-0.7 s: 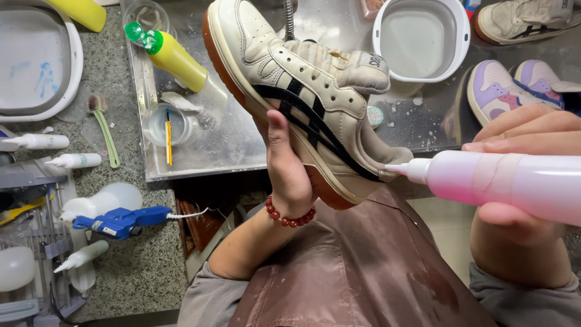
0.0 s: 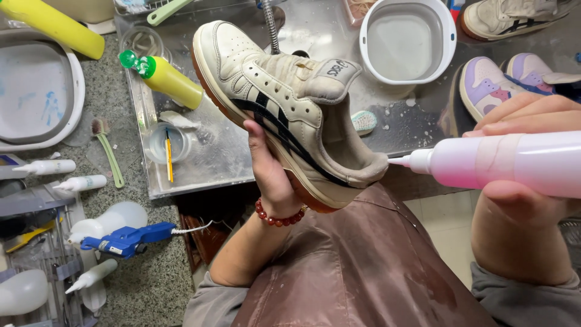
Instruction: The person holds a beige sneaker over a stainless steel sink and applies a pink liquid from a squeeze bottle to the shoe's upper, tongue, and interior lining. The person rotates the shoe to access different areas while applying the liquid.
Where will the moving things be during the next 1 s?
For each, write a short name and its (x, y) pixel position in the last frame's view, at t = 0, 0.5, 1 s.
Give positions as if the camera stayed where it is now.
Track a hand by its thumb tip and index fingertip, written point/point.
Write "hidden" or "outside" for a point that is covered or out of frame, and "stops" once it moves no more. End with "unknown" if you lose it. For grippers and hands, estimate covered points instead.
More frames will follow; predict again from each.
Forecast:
squeeze bottle of pink liquid: (508, 163) (513, 177) (477, 164)
left hand: (245, 125)/(284, 92) (250, 132)/(293, 98) (251, 126)/(308, 90)
right hand: (489, 194)/(502, 134) (494, 206)/(488, 149) (449, 184)/(454, 142)

